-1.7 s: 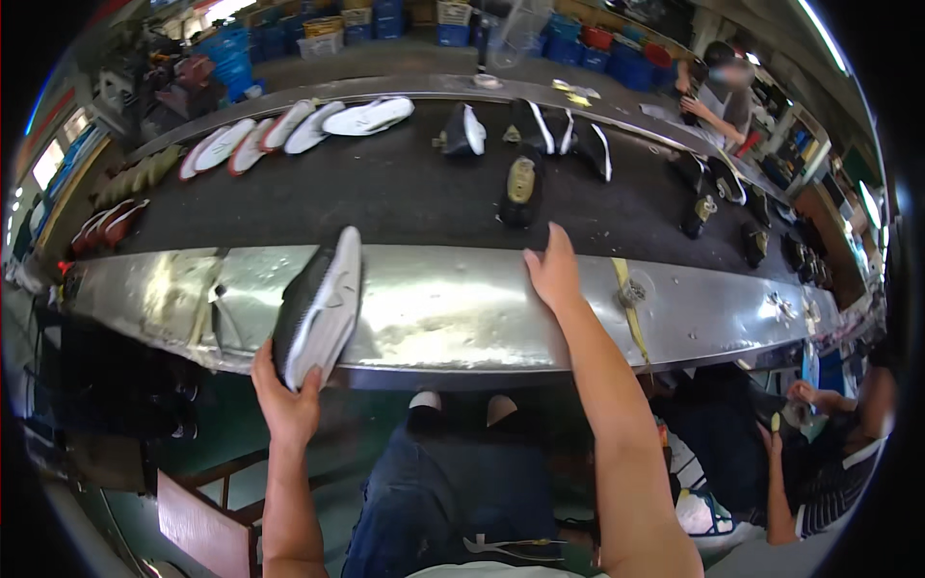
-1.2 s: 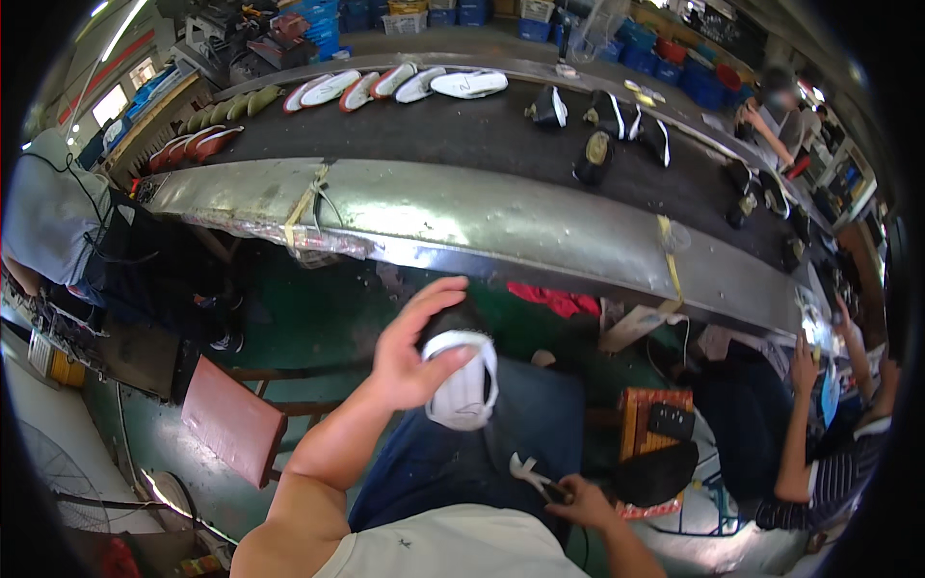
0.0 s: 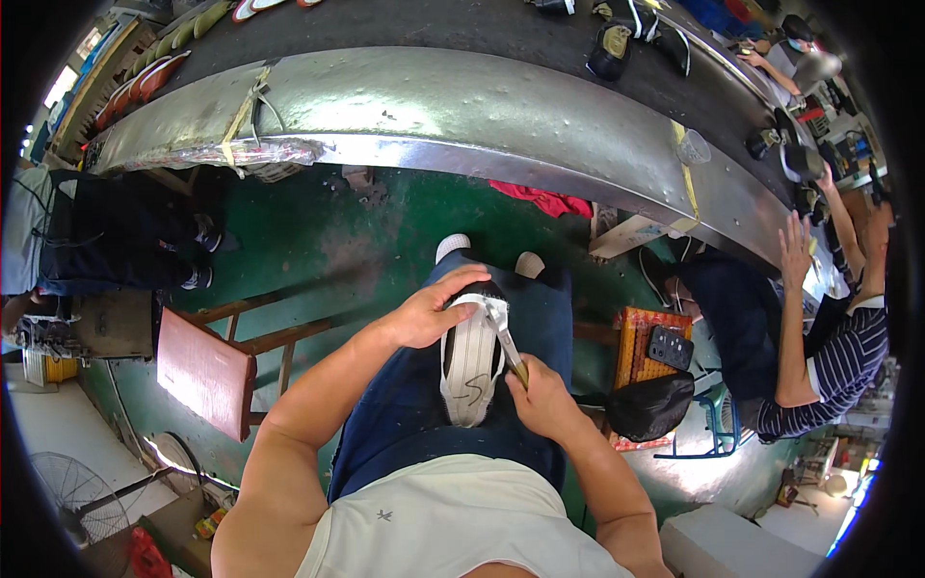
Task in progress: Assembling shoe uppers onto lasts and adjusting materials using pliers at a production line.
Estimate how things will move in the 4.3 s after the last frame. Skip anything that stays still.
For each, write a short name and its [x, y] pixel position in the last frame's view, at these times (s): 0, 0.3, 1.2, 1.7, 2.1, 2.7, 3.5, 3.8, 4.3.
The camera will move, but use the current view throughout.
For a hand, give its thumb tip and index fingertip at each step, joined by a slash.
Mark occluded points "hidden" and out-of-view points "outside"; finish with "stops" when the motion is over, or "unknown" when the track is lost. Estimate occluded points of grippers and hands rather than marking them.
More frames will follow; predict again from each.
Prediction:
black shoe on a last: [471, 354] [477, 351] [484, 345] [504, 363] [524, 369] [522, 364] [520, 355] stops
metal lasting pliers: [510, 351] [526, 352] [539, 313] [549, 336] [545, 393] [528, 391] [538, 356] [556, 355] [534, 368]
left hand: [473, 312]/[490, 279] [481, 297]/[485, 272] [473, 331]/[459, 301] [476, 362]/[499, 324] [504, 395]/[504, 343] [500, 401]/[501, 337] [493, 341]/[495, 324] [506, 359]/[520, 326] [493, 368]/[480, 335]
right hand: [509, 377]/[515, 361] [528, 385]/[527, 373] [520, 343]/[529, 332] [526, 375]/[530, 366] [560, 417]/[566, 392] [540, 422]/[543, 409] [547, 390]/[557, 369] [559, 383]/[560, 381] [540, 384]/[547, 384]

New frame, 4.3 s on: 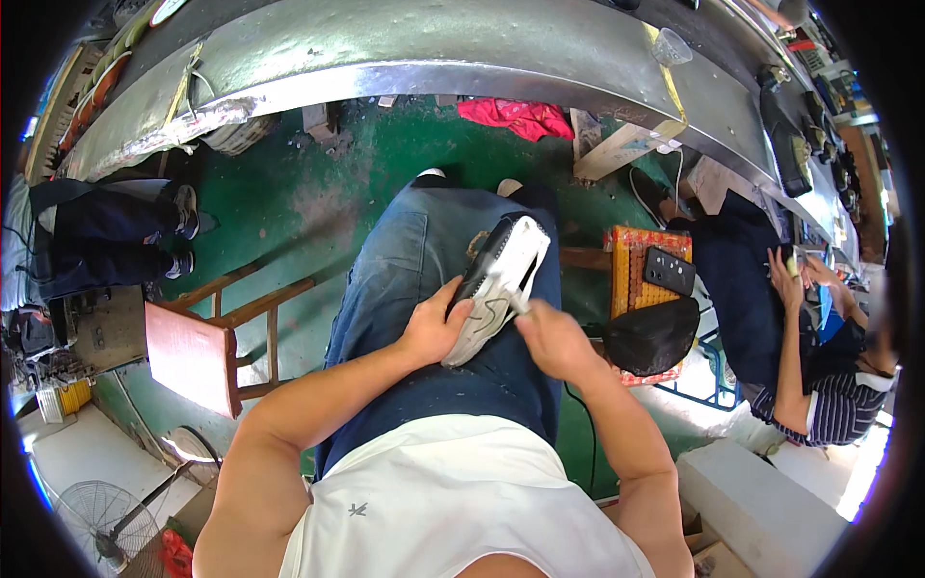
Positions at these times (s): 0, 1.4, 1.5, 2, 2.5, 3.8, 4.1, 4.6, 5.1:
black shoe on a last: [496, 289] [491, 299] [492, 299] [500, 299] [507, 301] [506, 306] [500, 303] [500, 257] [500, 118]
metal lasting pliers: [517, 301] [513, 319] [513, 325] [525, 322] [551, 287] [509, 369] [520, 359] [564, 332] [521, 345]
left hand: [468, 305]/[452, 270] [471, 296]/[468, 268] [479, 298]/[475, 264] [494, 313]/[487, 258] [504, 315]/[526, 278] [501, 323]/[484, 264] [478, 344]/[469, 283] [466, 288]/[486, 250] [452, 94]/[527, 111]
right hand: [521, 318]/[531, 318] [532, 351]/[543, 340] [522, 353]/[533, 343] [528, 350]/[531, 339] [554, 302]/[549, 320] [514, 394]/[525, 386] [531, 379]/[534, 391] [563, 343]/[554, 352] [544, 280]/[565, 237]

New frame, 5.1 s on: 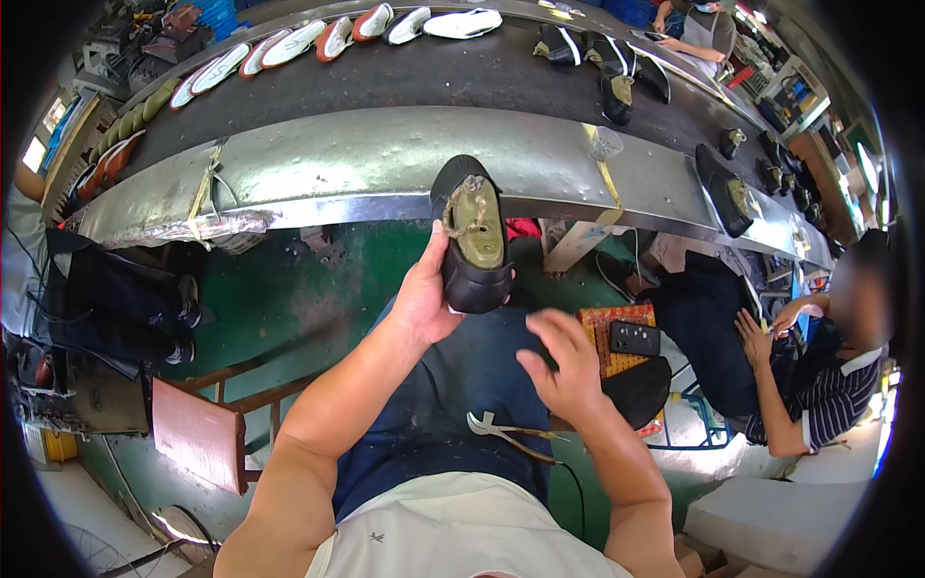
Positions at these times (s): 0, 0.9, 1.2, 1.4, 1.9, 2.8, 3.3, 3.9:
black shoe on a last: [471, 234] [461, 231] [465, 224] [466, 216] [511, 117] [555, 92] stops
black shoe on a last, insole marked 2: [462, 23] [462, 23] [462, 23] [462, 23] [462, 23] [462, 23] [472, 32] [386, 144]
black shoe on a last, insole marked 2: [408, 25] [408, 25] [408, 25] [408, 25] [408, 25] [446, 15] [446, 21] [340, 125]
left hand: [433, 223]/[489, 230] [424, 228]/[474, 227] [419, 223]/[475, 219] [414, 219]/[469, 217] [482, 92]/[516, 115] [445, 29]/[426, 29] [452, 48]/[425, 49] [310, 198]/[293, 203]
right hand: [512, 359]/[524, 324] [458, 292]/[462, 236] [453, 288]/[449, 226] [448, 261]/[446, 221] [620, 184]/[635, 166] [628, 196]/[636, 192] [622, 198]/[630, 190] [518, 394]/[528, 363]

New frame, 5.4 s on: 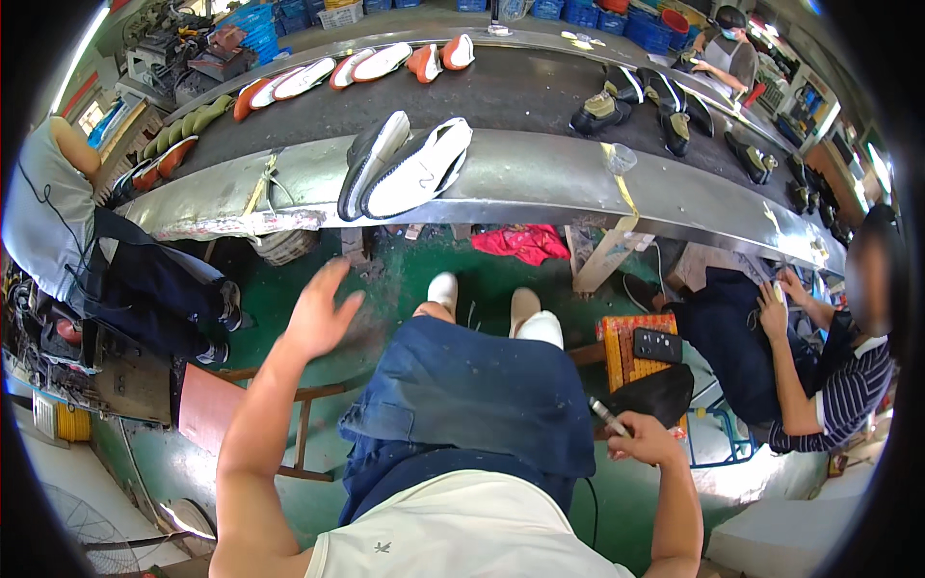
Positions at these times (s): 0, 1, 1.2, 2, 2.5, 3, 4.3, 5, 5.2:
black shoe on a last, insole marked 2: [419, 171] [498, 377] [500, 393] [508, 348] [457, 373] [470, 375] [450, 365] [492, 378] [512, 376]
metal lasting pliers: [610, 420] [590, 325] [576, 346] [596, 355] [491, 375] [500, 365] [424, 301] [525, 378] [559, 381]
left hand: [357, 302]/[344, 265] [461, 404]/[450, 356] [505, 394]/[498, 353] [513, 328]/[508, 276] [438, 336]/[445, 307] [461, 353]/[473, 308] [433, 332]/[435, 302] [471, 391]/[467, 349] [490, 400]/[500, 356]
right hand: [611, 446]/[611, 433] [558, 358]/[561, 352] [535, 385]/[561, 363] [573, 404]/[570, 390] [512, 399]/[491, 395] [508, 401]/[499, 394] [461, 340]/[475, 341] [516, 411]/[523, 402] [546, 410]/[550, 404]

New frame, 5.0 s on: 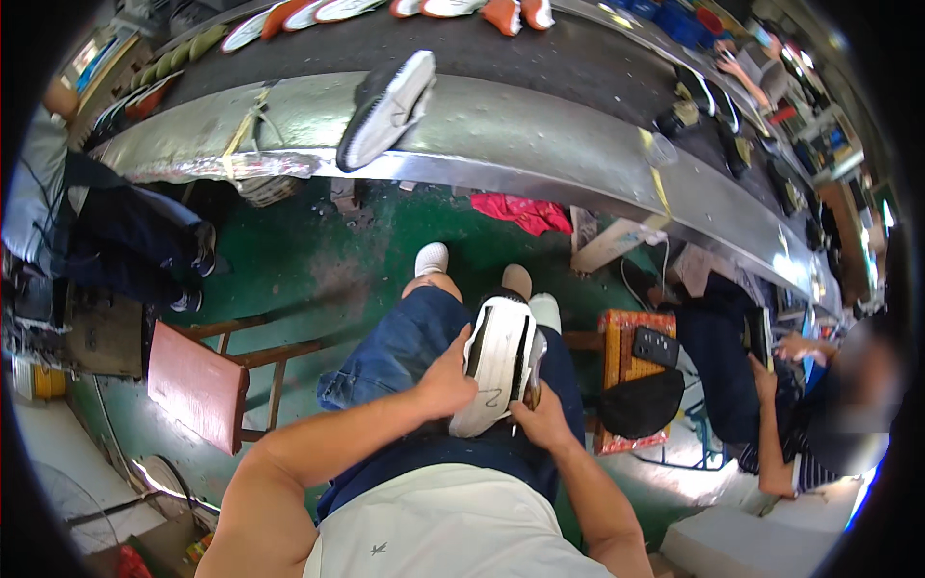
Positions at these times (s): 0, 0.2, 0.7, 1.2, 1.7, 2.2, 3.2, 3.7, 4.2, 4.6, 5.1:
black shoe on a last, insole marked 2: [491, 364] [513, 364] [520, 371] [524, 363] [516, 363] [516, 365] [506, 370] [503, 368] [511, 368] stops
metal lasting pliers: [533, 376] [564, 382] [531, 396] [540, 368] [567, 336] [542, 379] [542, 392] [528, 373] [534, 377] [567, 381] [555, 369]
left hand: [468, 376]/[466, 327] [488, 389]/[501, 339] [499, 382]/[495, 357] [497, 362]/[494, 339] [511, 377]/[528, 346] [492, 391]/[481, 346] [488, 360]/[486, 361] [497, 334]/[506, 328] [509, 355]/[511, 320] [518, 363]/[538, 342] [517, 365]/[509, 334]
right hand: [512, 400]/[518, 390] [544, 404]/[547, 397] [549, 422]/[557, 411] [559, 396]/[562, 380] [561, 372]/[564, 372] [540, 391]/[547, 397] [549, 426]/[547, 407] [530, 398]/[539, 394] [527, 399]/[526, 400] [563, 391]/[546, 402] [553, 396]/[555, 401]

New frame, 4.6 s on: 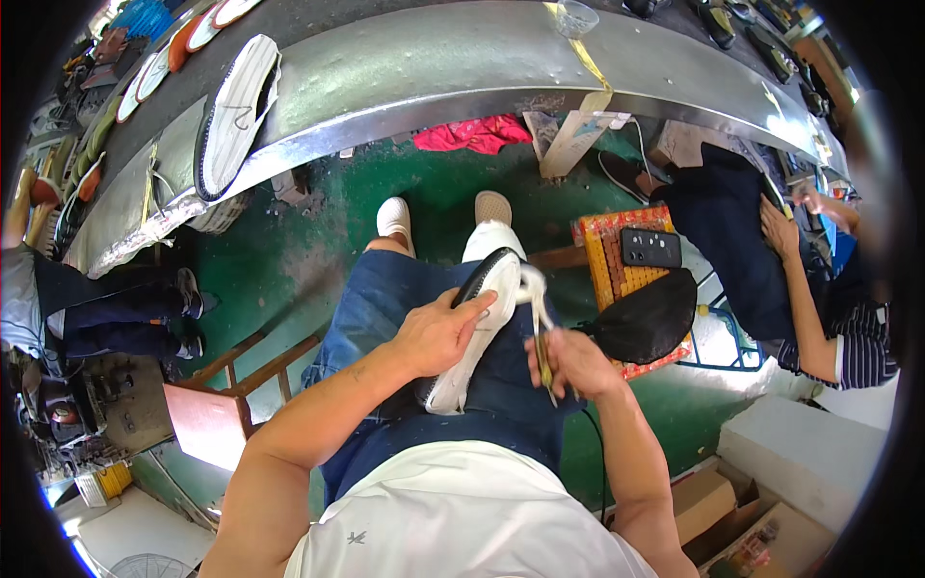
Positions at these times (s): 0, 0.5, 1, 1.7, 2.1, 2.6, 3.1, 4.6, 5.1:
black shoe on a last, insole marked 2: [470, 331] [475, 330] [474, 332] [469, 332] [474, 334] [472, 332] [444, 309] outside outside
black shoe on a last, insole marked 2: [237, 117] [237, 117] [237, 117] [237, 117] [237, 117] [237, 117] [237, 117] [309, 241] [409, 345]
metal lasting pliers: [541, 325] [521, 317] [490, 358] [474, 362] [493, 384] [514, 366] [538, 331] [532, 324] [469, 356]
left hand: [474, 321]/[492, 291] [478, 321]/[466, 287] [483, 315]/[477, 298] [475, 312]/[474, 299] [470, 343]/[463, 294] [459, 372]/[443, 323] [416, 328]/[417, 289] [277, 182]/[271, 140] [393, 322]/[392, 250]
right hand: [537, 339]/[524, 354] [524, 349]/[533, 351] [529, 382]/[519, 341] [499, 384]/[500, 362] [522, 405]/[523, 394] [524, 392]/[532, 392] [541, 332]/[526, 346] [524, 340]/[521, 337] [472, 401]/[468, 385]

